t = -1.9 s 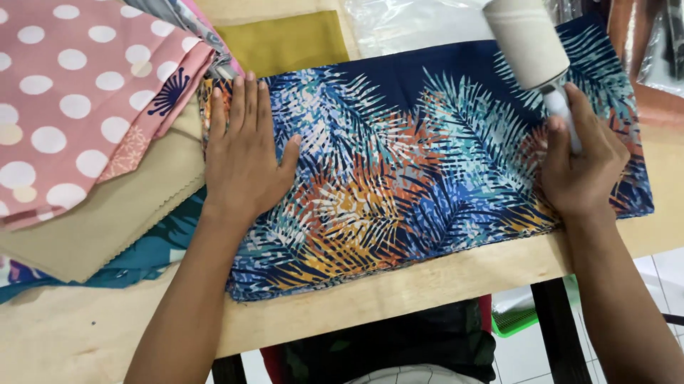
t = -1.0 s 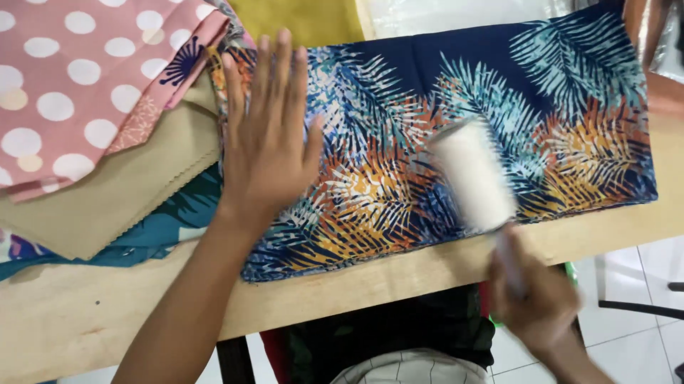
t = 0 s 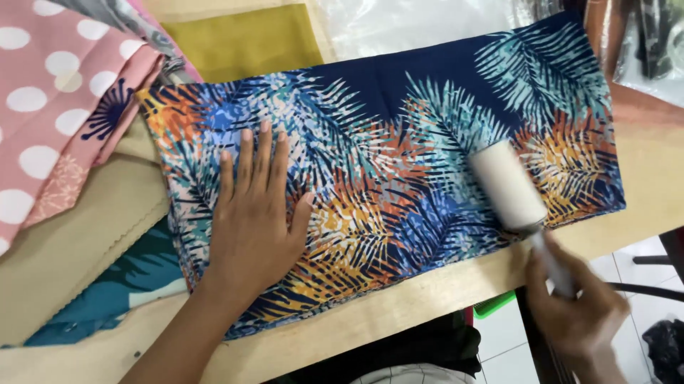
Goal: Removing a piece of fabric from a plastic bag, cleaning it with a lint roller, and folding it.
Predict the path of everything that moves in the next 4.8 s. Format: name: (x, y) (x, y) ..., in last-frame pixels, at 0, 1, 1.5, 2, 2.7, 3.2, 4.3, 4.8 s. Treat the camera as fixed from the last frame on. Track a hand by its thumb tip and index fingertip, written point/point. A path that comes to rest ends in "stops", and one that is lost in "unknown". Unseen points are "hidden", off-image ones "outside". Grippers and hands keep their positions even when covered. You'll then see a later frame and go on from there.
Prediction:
white lint roller: (514, 197) (535, 174) (393, 247) (309, 284) (165, 324) (226, 303) (325, 309) (587, 265)
left hand: (311, 194)/(285, 133) (314, 193)/(283, 134) (434, 329)/(422, 331) (318, 344)/(293, 351) (226, 368)/(206, 382) (244, 362)/(222, 372) (316, 363)/(317, 297) (537, 341)/(527, 309)
right hand: (539, 249)/(555, 236) (540, 244)/(560, 230) (437, 328)/(448, 322) (460, 203)/(466, 148) (456, 203)/(464, 148) (457, 201)/(464, 145) (480, 269)/(478, 206) (473, 340)/(457, 291)

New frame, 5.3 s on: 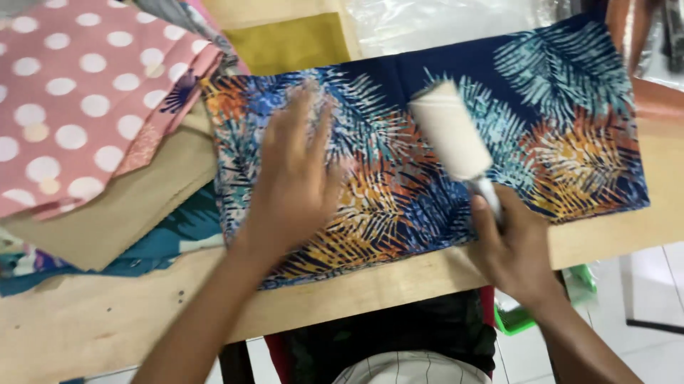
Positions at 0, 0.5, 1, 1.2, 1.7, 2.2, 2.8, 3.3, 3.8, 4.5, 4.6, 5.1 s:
white lint roller: (456, 144) (552, 86) (420, 128) (426, 121) (474, 92) (426, 106) (504, 42) (469, 63) (442, 88) (456, 70) stops
left hand: (352, 168)/(334, 106) (330, 139)/(304, 87) (306, 139)/(320, 167) (330, 168)/(314, 188) (328, 145)/(315, 91) (327, 125)/(316, 87) (335, 113)/(321, 65) (318, 96)/(319, 54) (300, 99)/(316, 101) (311, 101)/(321, 75) (320, 107)/(332, 86) (380, 162)/(361, 113)
right hand: (474, 207)/(477, 196) (549, 139)/(558, 150) (453, 164)/(459, 141) (458, 158)/(467, 134) (485, 153)/(503, 124) (462, 163)/(469, 126) (521, 103)/(526, 96) (501, 106)/(509, 100) (482, 119)/(490, 107) (494, 112)/(505, 108) stops

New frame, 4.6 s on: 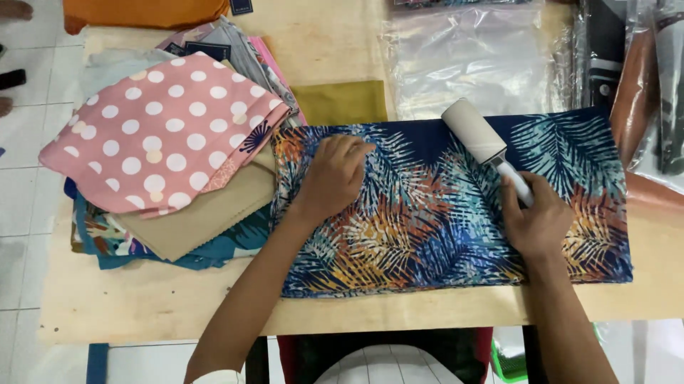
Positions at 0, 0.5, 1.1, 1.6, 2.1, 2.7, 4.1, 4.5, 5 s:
white lint roller: (481, 140) (480, 140) (481, 139) (479, 140) (475, 145) (508, 145) (569, 239) (463, 245) (559, 220)
left hand: (362, 160)/(374, 145) (403, 206)/(394, 166) (367, 174)/(345, 118) (374, 188)/(357, 131) (378, 248)/(378, 209) (360, 188)/(365, 153) (380, 250)/(365, 208) (416, 267)/(419, 237) (417, 259)/(413, 224)
right hand: (508, 178)/(520, 174) (508, 179)/(518, 177) (507, 176)/(517, 175) (506, 176)/(516, 176) (505, 182)/(516, 177) (519, 202)/(534, 194) (578, 293)/(593, 300) (490, 303)/(504, 289) (545, 278)/(565, 271)

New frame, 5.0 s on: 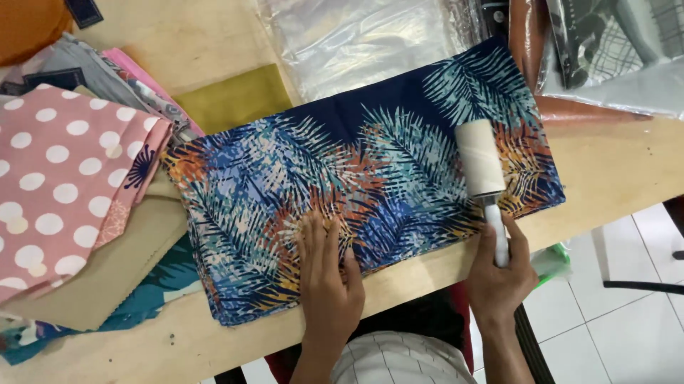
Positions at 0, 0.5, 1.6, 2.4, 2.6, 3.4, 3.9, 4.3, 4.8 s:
white lint roller: (482, 167) (403, 181) (424, 177) (373, 236) (408, 221) (471, 248) (481, 229) (395, 254) (440, 215)
left hand: (351, 251)/(337, 217) (372, 248)/(337, 210) (361, 262)/(329, 226) (319, 269)/(287, 237) (320, 270)/(287, 239) (322, 272)/(288, 247) (322, 270)/(285, 243) (321, 272)/(285, 243) (318, 267)/(282, 235)
right hand: (482, 229)/(499, 216) (430, 229)/(442, 213) (448, 231)/(462, 211) (416, 279)/(423, 266) (438, 269)/(448, 259) (479, 287)/(495, 278) (490, 273)/(509, 266) (431, 300)/(443, 285) (461, 270)/(478, 260)

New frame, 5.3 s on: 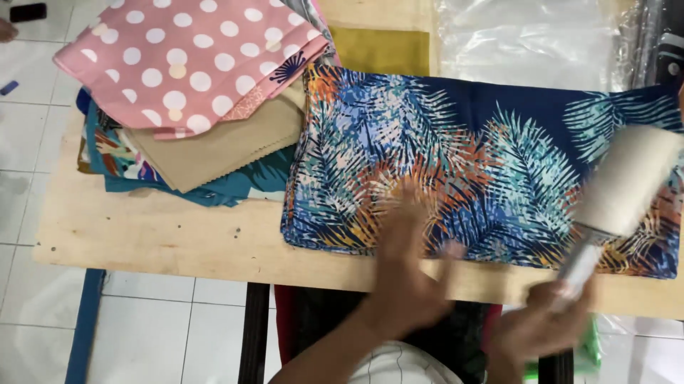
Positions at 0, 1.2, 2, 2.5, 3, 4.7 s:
white lint roller: (620, 194) (331, 103) (581, 138) (560, 32) (539, 37) (539, 37)
navy palm-leaf print fabric: (481, 171) (481, 171) (481, 171) (481, 171) (480, 174) (500, 149)
left hand: (451, 243)/(430, 194) (325, 146)/(308, 147) (494, 243)/(508, 159) (365, 93)/(370, 56) (342, 100)/(345, 83) (294, 179)/(317, 168)
right hand: (563, 285)/(579, 264) (486, 147)/(501, 104) (533, 196)/(507, 180) (597, 61)/(608, 38) (624, 122)/(622, 76) outside

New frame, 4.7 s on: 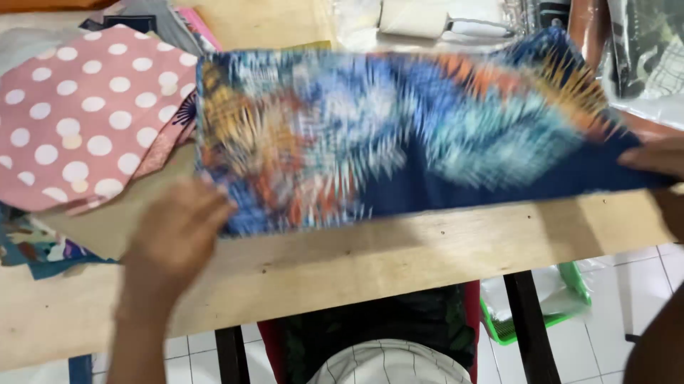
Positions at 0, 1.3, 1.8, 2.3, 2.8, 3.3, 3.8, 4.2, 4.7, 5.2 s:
white lint roller: (427, 20) (427, 20) (423, 17) outside (429, 118) (482, 104) (437, 107) (431, 119) (433, 114) (442, 115)
navy palm-leaf print fabric: (411, 133) (414, 167) stops
left hand: (210, 218)/(231, 201) (274, 214)/(278, 187) (300, 132)/(295, 93) (309, 135)/(300, 92) (328, 151)/(306, 105) stops
right hand: (633, 197)/(630, 157) (553, 81)/(556, 57) (457, 39)/(463, 20) (497, 45)/(509, 47) (458, 165)/(470, 147) (510, 151)/(520, 132) (468, 151)/(477, 135) (462, 172)/(475, 151) (461, 163)/(474, 148) (473, 167)/(483, 149)

